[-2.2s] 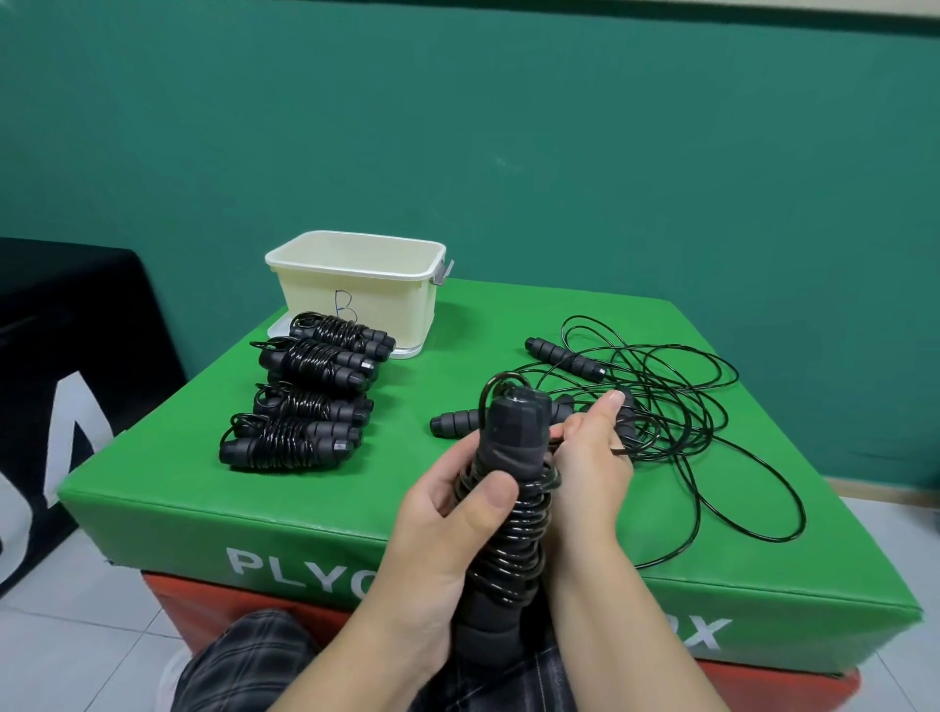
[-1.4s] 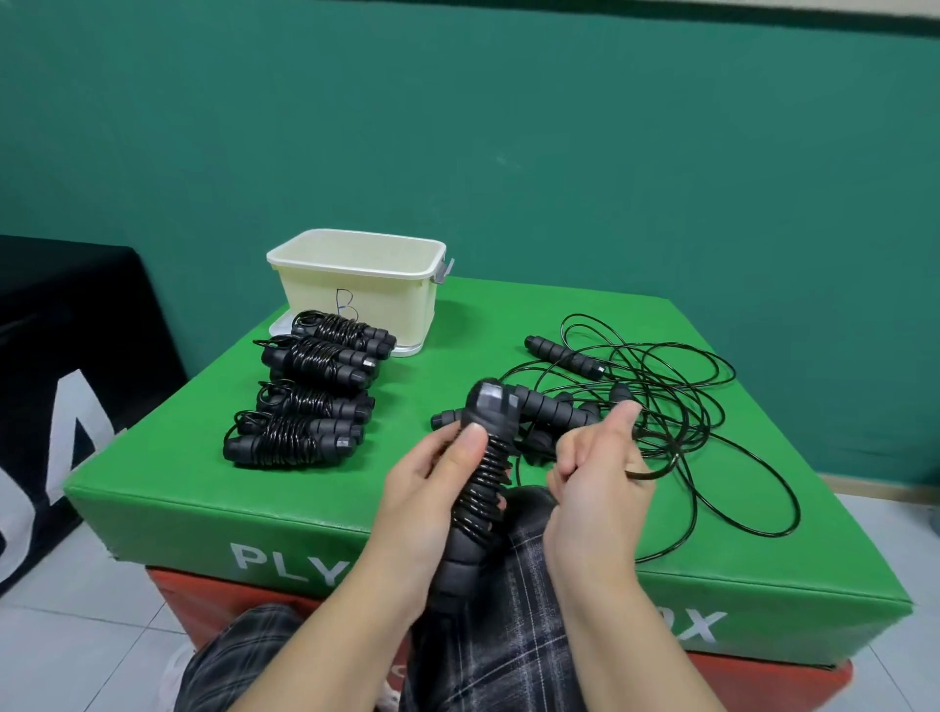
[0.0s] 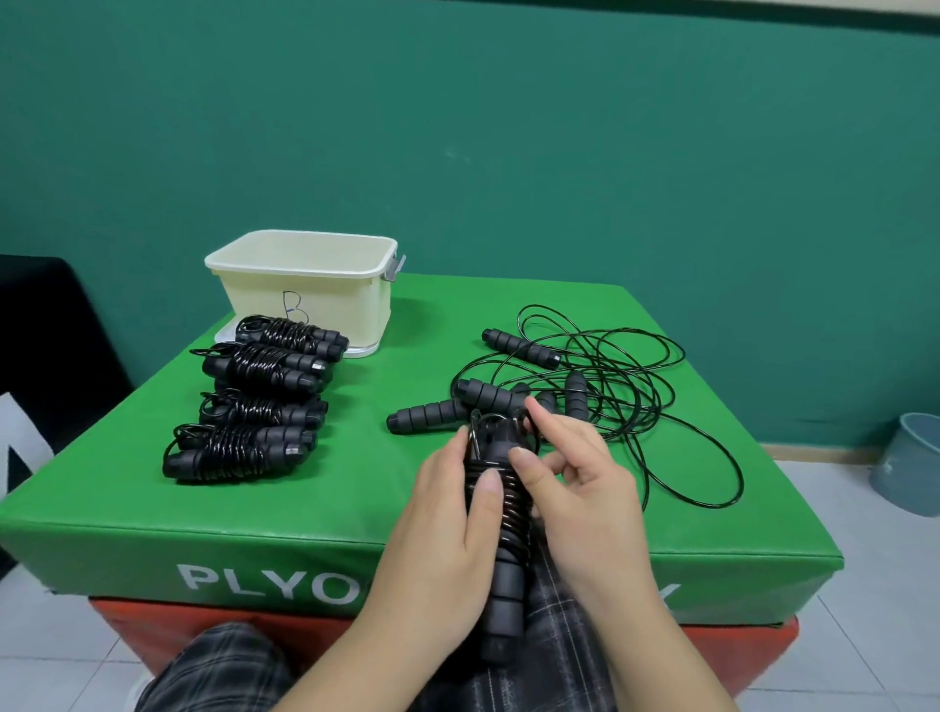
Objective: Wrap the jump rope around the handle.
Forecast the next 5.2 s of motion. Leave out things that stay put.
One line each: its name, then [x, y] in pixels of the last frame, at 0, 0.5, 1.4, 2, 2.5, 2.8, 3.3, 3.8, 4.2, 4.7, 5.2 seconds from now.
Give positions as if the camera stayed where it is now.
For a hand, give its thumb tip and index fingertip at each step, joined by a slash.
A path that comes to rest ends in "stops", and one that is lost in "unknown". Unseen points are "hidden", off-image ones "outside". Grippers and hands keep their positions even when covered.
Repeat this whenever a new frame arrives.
black jump rope with foam handles: [502, 529] [506, 532] [508, 545] [477, 546] [473, 531] [465, 558] [477, 553] [478, 540] [516, 513] [526, 470] [513, 480]
left hand: [495, 462]/[476, 412] [532, 488]/[510, 445] [513, 469]/[522, 451] [520, 514]/[513, 456] [519, 523]/[482, 473] [509, 529]/[475, 483] [494, 493]/[491, 471] [497, 471]/[513, 440] [508, 458]/[515, 457] [480, 435]/[488, 423] [469, 447]/[481, 429]
right hand: [508, 450]/[525, 398] [515, 447]/[537, 411] [534, 471]/[512, 435] [507, 503]/[510, 457] [499, 496]/[501, 462] [491, 486]/[485, 452] [499, 493]/[478, 479] [524, 483]/[501, 460] [535, 454]/[517, 439] [490, 510]/[518, 401] [460, 541]/[528, 418]

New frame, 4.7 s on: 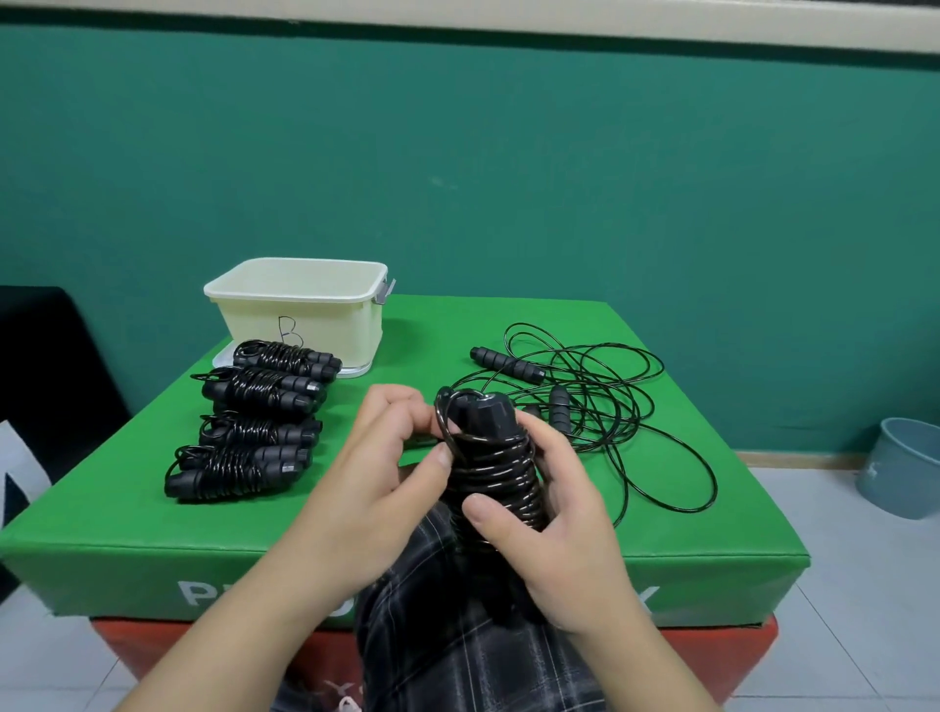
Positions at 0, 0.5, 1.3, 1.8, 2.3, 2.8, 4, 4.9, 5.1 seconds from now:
black jump rope with foam handles: [493, 477] [485, 486] [479, 472] [476, 455] [487, 467] [487, 469] [454, 456] [449, 447] [438, 446]
left hand: [452, 448]/[462, 437] [444, 458]/[458, 442] [442, 438]/[451, 449] [439, 422]/[431, 428] [460, 432]/[438, 448] [465, 429]/[429, 454] [441, 456]/[389, 495] [464, 443]/[399, 506] [447, 448]/[374, 524]
right hand: [460, 513]/[486, 417] [437, 542]/[495, 431] [462, 491]/[474, 426] [458, 468]/[469, 402] [467, 478]/[482, 411] [431, 509]/[489, 401] [397, 499]/[445, 451] [406, 482]/[453, 452] [400, 482]/[444, 447]

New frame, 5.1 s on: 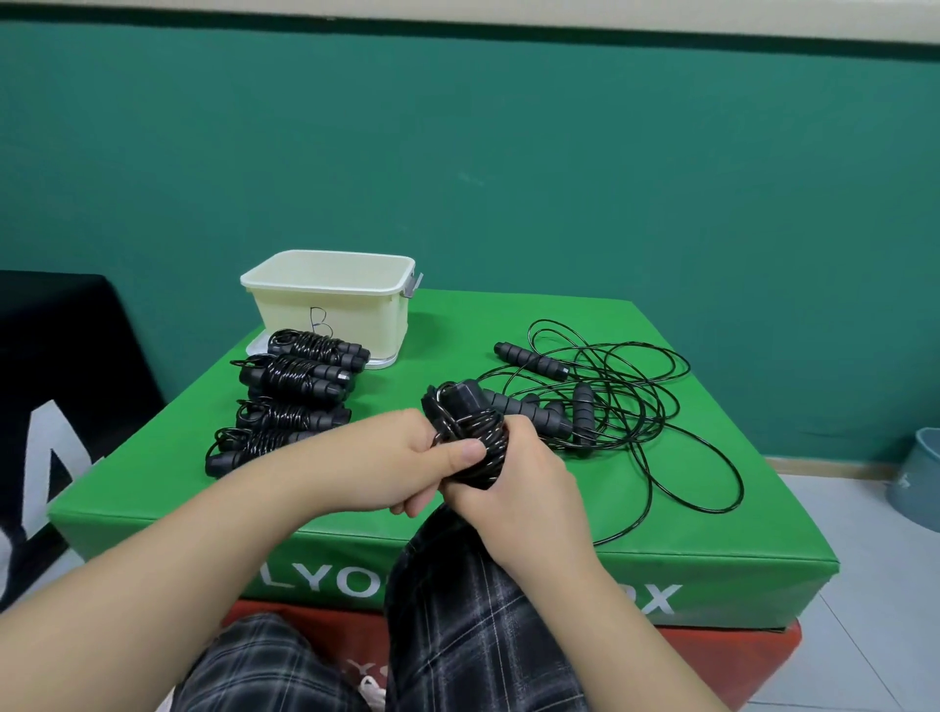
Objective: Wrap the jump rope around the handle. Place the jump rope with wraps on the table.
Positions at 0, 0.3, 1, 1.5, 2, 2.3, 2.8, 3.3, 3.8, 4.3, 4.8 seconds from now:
black jump rope with foam handles: [470, 436] [464, 437] [409, 417] [294, 409] [288, 409] stops
black jump rope with foam handles: [529, 414] [529, 414] [529, 414] [529, 414] [529, 414] [529, 414] [530, 419] [536, 454] [467, 433] [470, 414] [488, 371]
left hand: [483, 436]/[414, 506] [476, 444]/[394, 481] [405, 426]/[366, 495] [249, 393]/[240, 435] [302, 389]/[308, 418] [405, 405]/[397, 449] [524, 431]/[533, 382] [536, 449]/[539, 423] [463, 446]/[465, 417] [481, 428]/[468, 405] [519, 356]/[501, 343]
right hand: [436, 467]/[479, 436] [434, 468]/[479, 435] [384, 452]/[434, 421] [367, 458]/[395, 395] [396, 435]/[421, 394] [451, 415]/[468, 392] [588, 459]/[596, 429] [591, 450]/[587, 442] [583, 440]/[582, 424] [573, 446]/[571, 442] [498, 419]/[509, 373]

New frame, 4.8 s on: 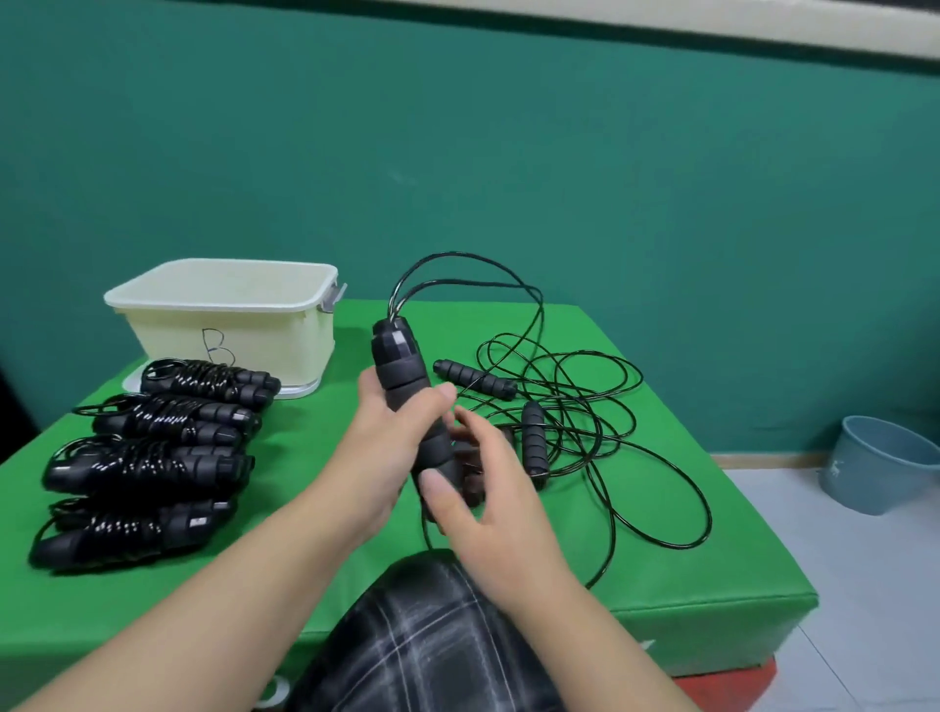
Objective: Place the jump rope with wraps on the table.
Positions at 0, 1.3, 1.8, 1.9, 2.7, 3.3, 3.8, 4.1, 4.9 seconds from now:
black jump rope with foam handles: [416, 404] [340, 621] [297, 611] [283, 609] [385, 523] [454, 461] [415, 476] [339, 535] [286, 576]
left hand: [449, 388]/[426, 373] [420, 526]/[387, 453] [382, 443]/[416, 403] [360, 444]/[372, 402] [263, 424]/[261, 471] [387, 554]/[420, 479] [294, 420]/[306, 412] [261, 356]/[281, 342] [344, 488]/[320, 556]
right hand: [420, 479]/[439, 410] [337, 630]/[390, 522] [351, 607]/[370, 530] [353, 601]/[371, 538] [386, 537]/[434, 489] [391, 485]/[420, 482] [396, 517]/[423, 477] [362, 563]/[371, 497] [339, 527]/[384, 493]

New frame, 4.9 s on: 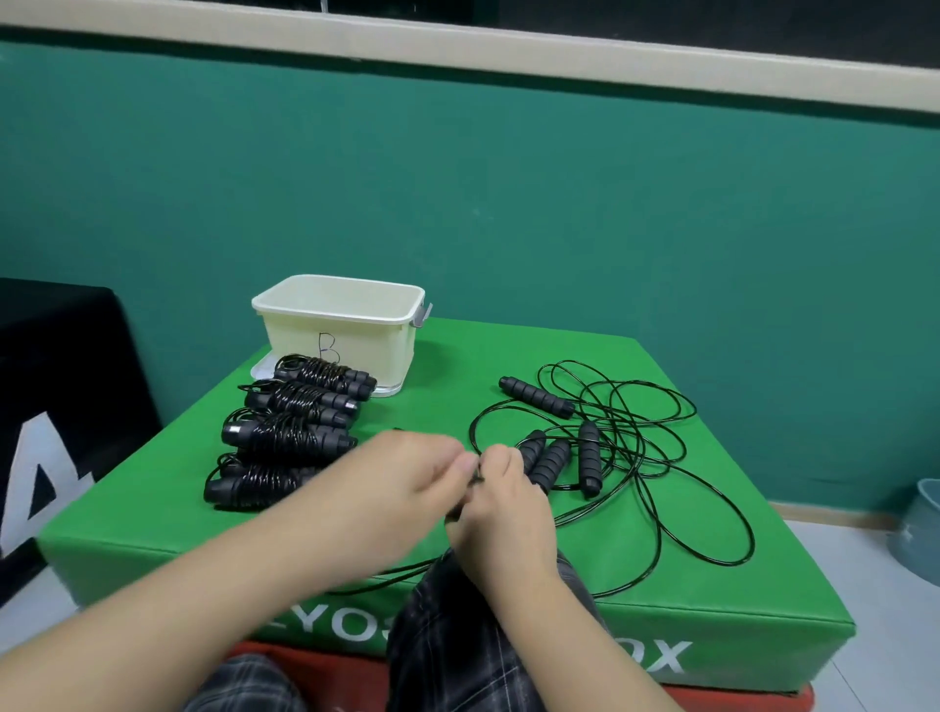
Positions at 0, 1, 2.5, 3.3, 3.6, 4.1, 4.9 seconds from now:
black jump rope with foam handles: [467, 487] [422, 465] [446, 450] [426, 465] [431, 464] [404, 458] [433, 448]
left hand: [483, 449]/[456, 497] [457, 460]/[446, 506] [452, 500]/[424, 524] [409, 482]/[415, 504] [402, 472]/[410, 517] [402, 474]/[405, 501] [410, 472]/[402, 500]
right hand: [447, 492]/[478, 474] [450, 484]/[462, 445] [442, 500]/[477, 462] [402, 506]/[427, 486] [410, 481]/[428, 477] [417, 484]/[423, 445] [435, 473]/[452, 435]

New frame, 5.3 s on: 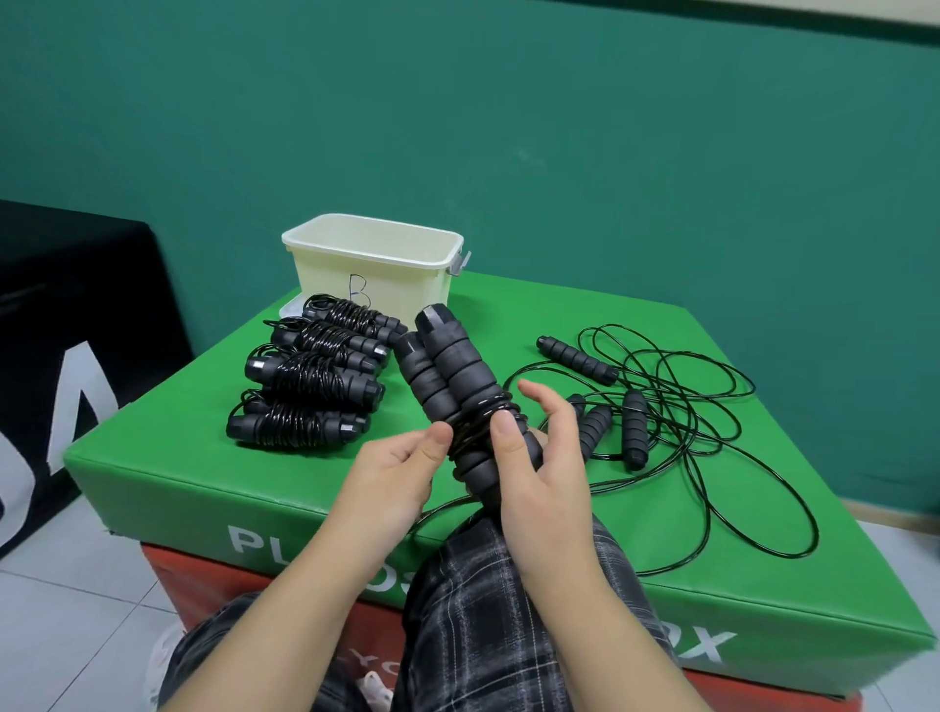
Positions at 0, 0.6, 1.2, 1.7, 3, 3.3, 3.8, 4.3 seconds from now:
black jump rope with foam handles: [464, 404] [446, 405] [466, 403] [446, 401] [436, 399] [446, 404] [464, 401] [466, 401]
left hand: [456, 418]/[426, 482] [437, 428]/[439, 469] [457, 432]/[454, 435] [447, 422]/[441, 456] [441, 409]/[395, 470] [438, 424]/[411, 485] [426, 431]/[409, 472] [427, 431]/[402, 466]
right hand: [486, 409]/[503, 387] [423, 448]/[484, 376] [486, 429]/[483, 407] [469, 431]/[475, 387] [479, 424]/[464, 383] [435, 475]/[491, 389] [437, 445]/[468, 391] [442, 447]/[478, 404]

